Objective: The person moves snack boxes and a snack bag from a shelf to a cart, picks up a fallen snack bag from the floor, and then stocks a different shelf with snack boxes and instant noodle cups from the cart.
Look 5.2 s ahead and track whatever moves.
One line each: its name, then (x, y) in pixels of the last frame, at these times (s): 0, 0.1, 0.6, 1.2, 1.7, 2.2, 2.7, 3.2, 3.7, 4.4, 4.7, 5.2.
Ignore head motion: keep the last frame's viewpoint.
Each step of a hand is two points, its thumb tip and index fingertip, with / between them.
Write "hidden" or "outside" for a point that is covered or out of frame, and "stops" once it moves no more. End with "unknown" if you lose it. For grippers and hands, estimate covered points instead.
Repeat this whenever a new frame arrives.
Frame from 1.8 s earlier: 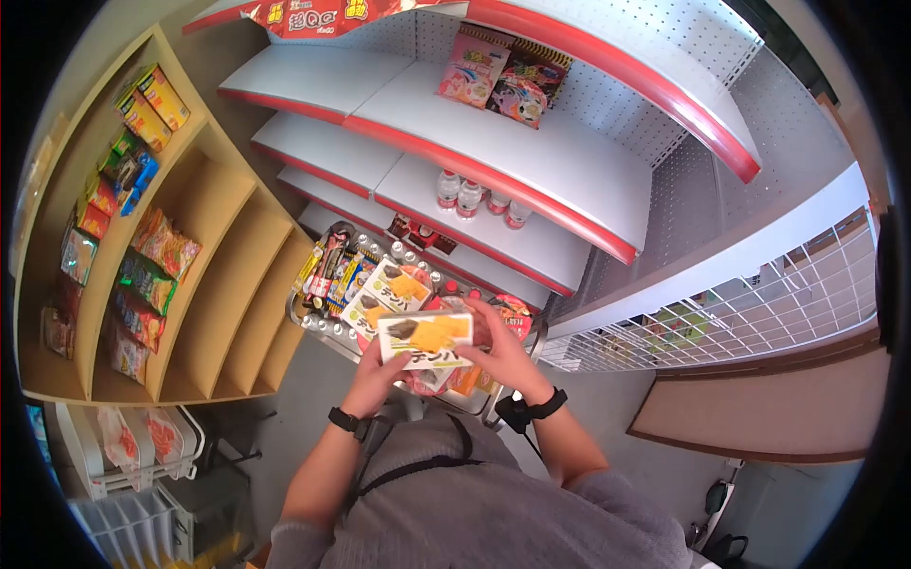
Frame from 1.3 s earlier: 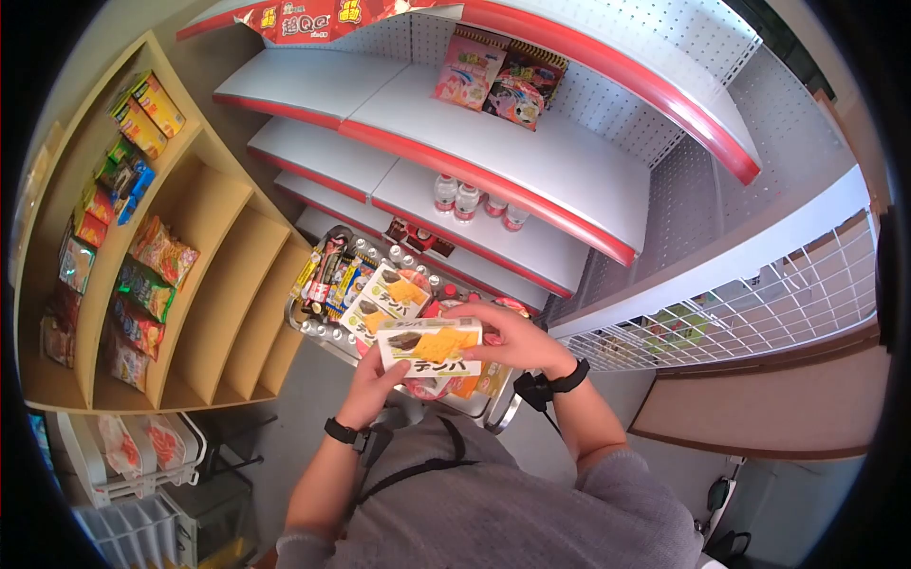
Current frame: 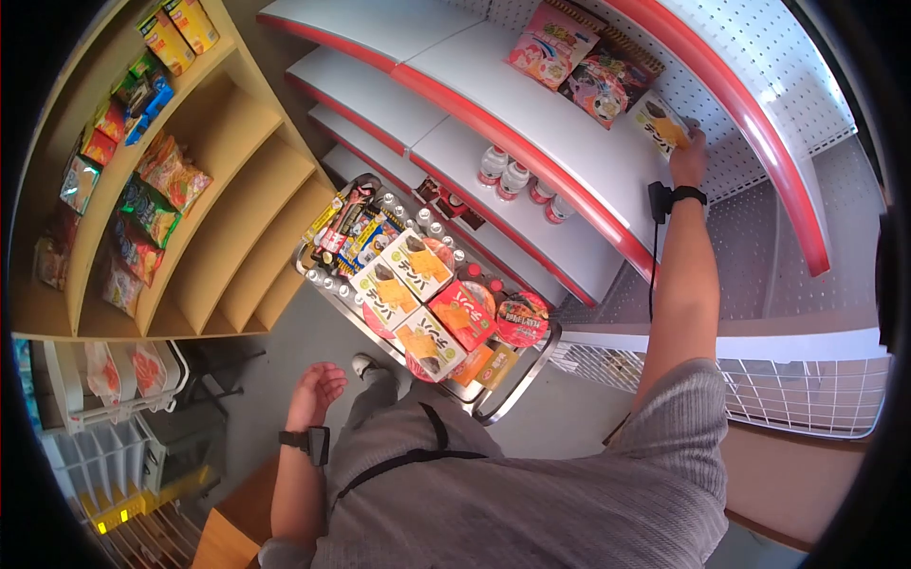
white and yellow snack box: (428, 343) (428, 343) (428, 343) (428, 343) (423, 341) (426, 341) (420, 350) (475, 332) (668, 177) (659, 132) (654, 125) (654, 122)
white and yellow snack box: (386, 293) (386, 293) (386, 293) (386, 293) (386, 293) (386, 293) (386, 293) (386, 293) (386, 293) (382, 307) stops
left hand: (318, 367)/(331, 367) (320, 369)/(332, 368) (320, 366)/(331, 366) (321, 363)/(333, 365) (312, 371)/(322, 371) (316, 371)/(328, 371) (364, 340)/(381, 334) (430, 308)/(445, 297) (382, 298)/(344, 269) (377, 314)/(352, 296) stops
right hand: (680, 141)/(692, 128) (678, 138)/(695, 128) (676, 136)/(694, 127) (656, 126)/(682, 118) (420, 368)/(431, 341) (421, 377)/(425, 339) (426, 392)/(423, 352) (503, 363)/(517, 323) (688, 209)/(707, 195) (680, 155)/(694, 133) (666, 138)/(680, 115) (667, 138)/(678, 116)

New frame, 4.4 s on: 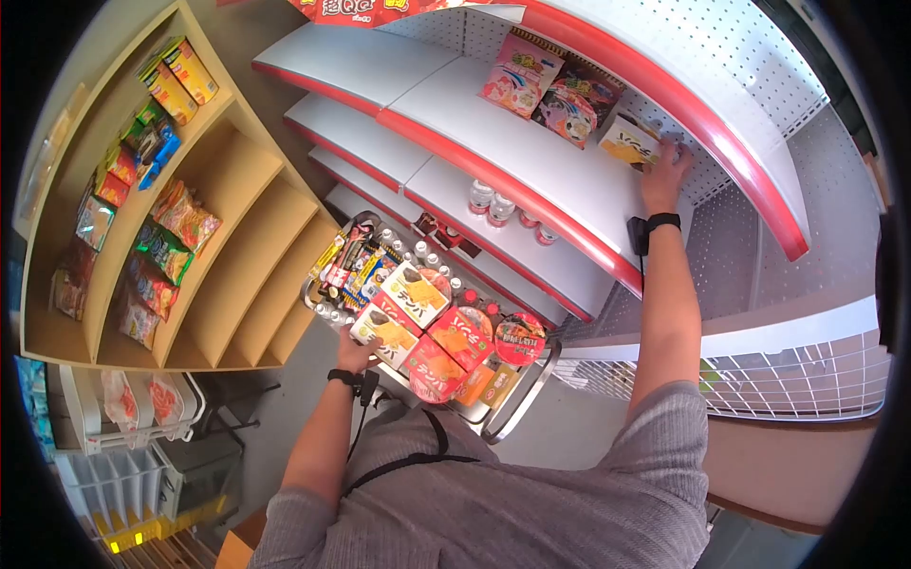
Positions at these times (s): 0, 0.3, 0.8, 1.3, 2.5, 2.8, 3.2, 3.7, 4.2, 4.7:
white and yellow snack box: (384, 334) (384, 339) (386, 339) (390, 340) (369, 367) (361, 385) (359, 430) (383, 476) (470, 445) (566, 286)
left hand: (380, 341)/(357, 326) (381, 347)/(357, 332) (383, 344)/(360, 331) (387, 346)/(363, 332) (359, 377)/(342, 360) (349, 396)/(335, 384) (332, 439)/(327, 427) (354, 481)/(348, 464) (434, 457)/(426, 438) (429, 440)/(440, 430)
right hand: (654, 163)/(665, 139) (639, 149)/(650, 125) (640, 149)/(648, 126) (638, 147)/(645, 123) (451, 346)/(453, 312) (401, 386)/(389, 358) (399, 445)/(391, 408) (426, 495)/(421, 461) (499, 459)/(497, 421) (599, 311)/(609, 273)

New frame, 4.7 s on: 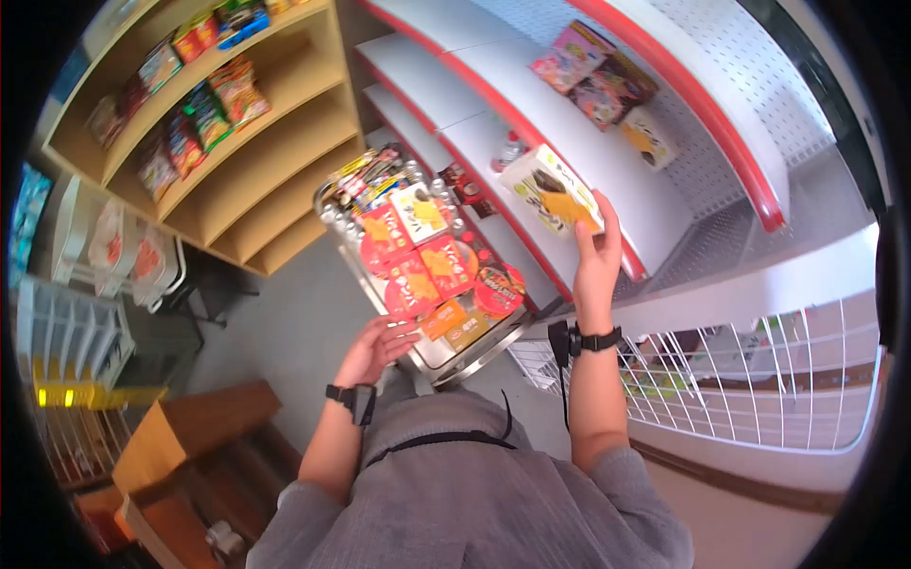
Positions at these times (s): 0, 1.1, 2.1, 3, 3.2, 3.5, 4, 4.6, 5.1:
white and yellow snack box: (554, 193) (637, 135) (638, 131) (646, 140) stops
white and yellow snack box: (419, 212) (419, 212) (419, 212) (415, 211) (414, 212) (413, 209) (405, 297) (511, 269) (635, 152)
left hand: (387, 324)/(400, 321) (332, 324)/(343, 324) (346, 333)/(357, 334) (336, 348)/(347, 346) (326, 371)/(335, 369) (319, 371)/(329, 369) (368, 289)/(364, 271) (447, 279)/(448, 256) (361, 318)/(371, 315)
right hand: (578, 224)/(593, 196) (647, 146)/(645, 117) (645, 139)/(653, 118) (419, 232)/(451, 204) (409, 240)/(435, 205) (407, 235)/(434, 205) (420, 329)/(432, 277) (531, 302)/(552, 278) (648, 166)/(657, 154)

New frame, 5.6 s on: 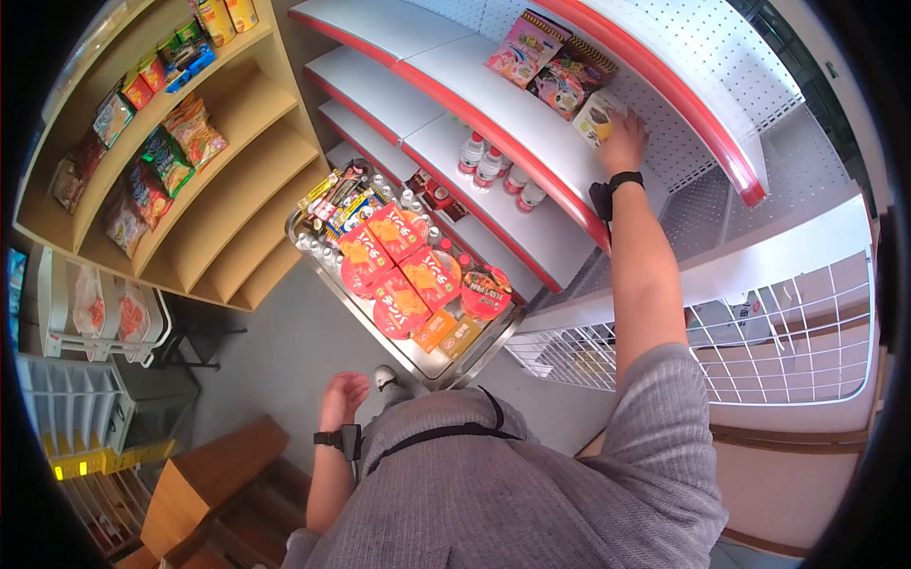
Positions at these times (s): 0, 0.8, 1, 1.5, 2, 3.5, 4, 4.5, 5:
red snack box: (428, 277) (428, 277) (428, 277) (428, 277) (430, 276) (396, 308) (418, 336) (438, 318) (647, 194)
left hand: (344, 377)/(354, 374) (359, 384)/(368, 383) (361, 386)/(370, 385) (358, 389)/(369, 388) (351, 393)/(361, 391) (382, 330)/(370, 302) (381, 340)/(387, 319) (390, 337)/(401, 318) (362, 343)/(376, 342)
right hand: (610, 133)/(612, 110) (613, 132)/(607, 106) (613, 131)/(609, 107) (583, 106)/(603, 87) (428, 288)/(438, 262) (419, 340)/(433, 308) (444, 342)/(442, 308) (461, 316)/(449, 278) (646, 187)/(662, 184)

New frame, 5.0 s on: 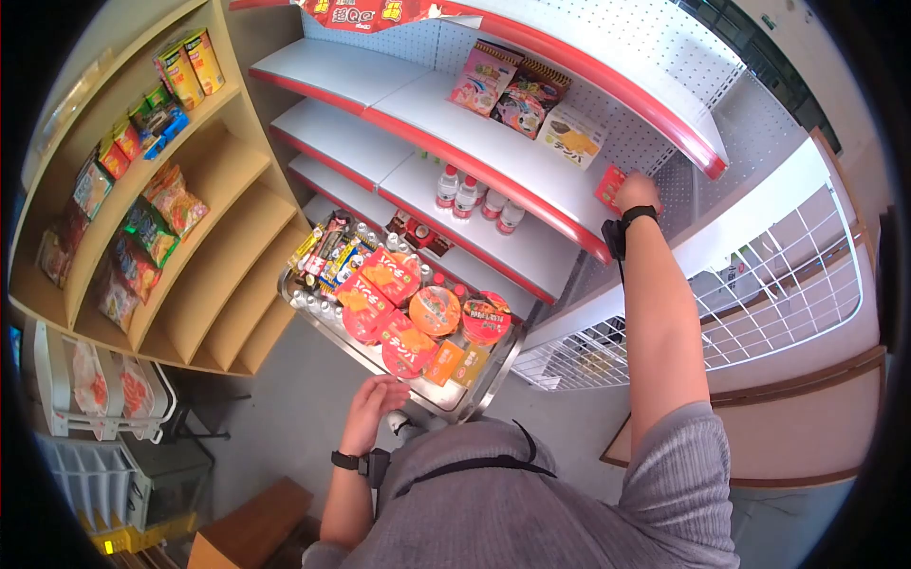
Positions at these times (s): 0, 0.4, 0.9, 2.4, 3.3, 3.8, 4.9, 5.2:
red snack box: (619, 192) (622, 179) (620, 158) stops
red snack box: (406, 343) (406, 343) (406, 343) (406, 343) (403, 345) (401, 370) (620, 196) (624, 180)
left hand: (383, 384)/(396, 380) (365, 386)/(376, 384) (367, 401)/(380, 399) (373, 419)/(383, 414) (371, 419)/(381, 413) (377, 376)/(373, 362) (379, 384)/(393, 383) (362, 391)/(375, 391)
right hand: (617, 186)/(630, 180) (624, 175)/(630, 171) (626, 157)/(642, 149) (493, 143)/(494, 137) (415, 371)/(421, 330) (428, 394)/(418, 344) (621, 193)/(637, 181) (627, 180)/(636, 165)

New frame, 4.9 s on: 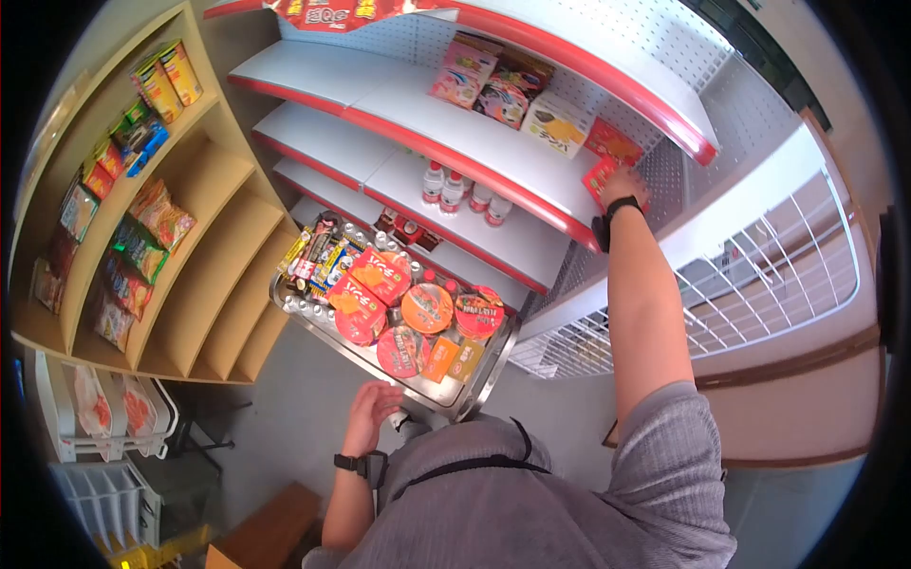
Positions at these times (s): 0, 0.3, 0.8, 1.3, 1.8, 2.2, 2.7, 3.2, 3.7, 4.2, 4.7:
red snack box: (609, 184) (612, 167) (603, 140) (604, 140) (603, 138) (609, 140) (611, 142) (612, 146) (603, 149) (594, 153) (594, 153)
left hand: (375, 388)/(389, 386) (359, 396)/(371, 395) (373, 410)/(385, 407) (378, 417)/(389, 415) (382, 420)/(392, 416) (382, 418)/(392, 415) (377, 425)/(388, 422) (378, 423)/(389, 420) (377, 423)/(389, 418) (358, 429)/(367, 422) (360, 429)/(367, 422)
right hand: (610, 181)/(625, 168) (615, 167)/(624, 152) (610, 151)/(617, 128) (609, 153)/(626, 133) (606, 151)/(623, 132) (589, 140)/(608, 121) (588, 135)/(604, 120) (588, 133)/(596, 119) (593, 118)/(612, 111) (387, 310)/(381, 277) (395, 304)/(405, 281)

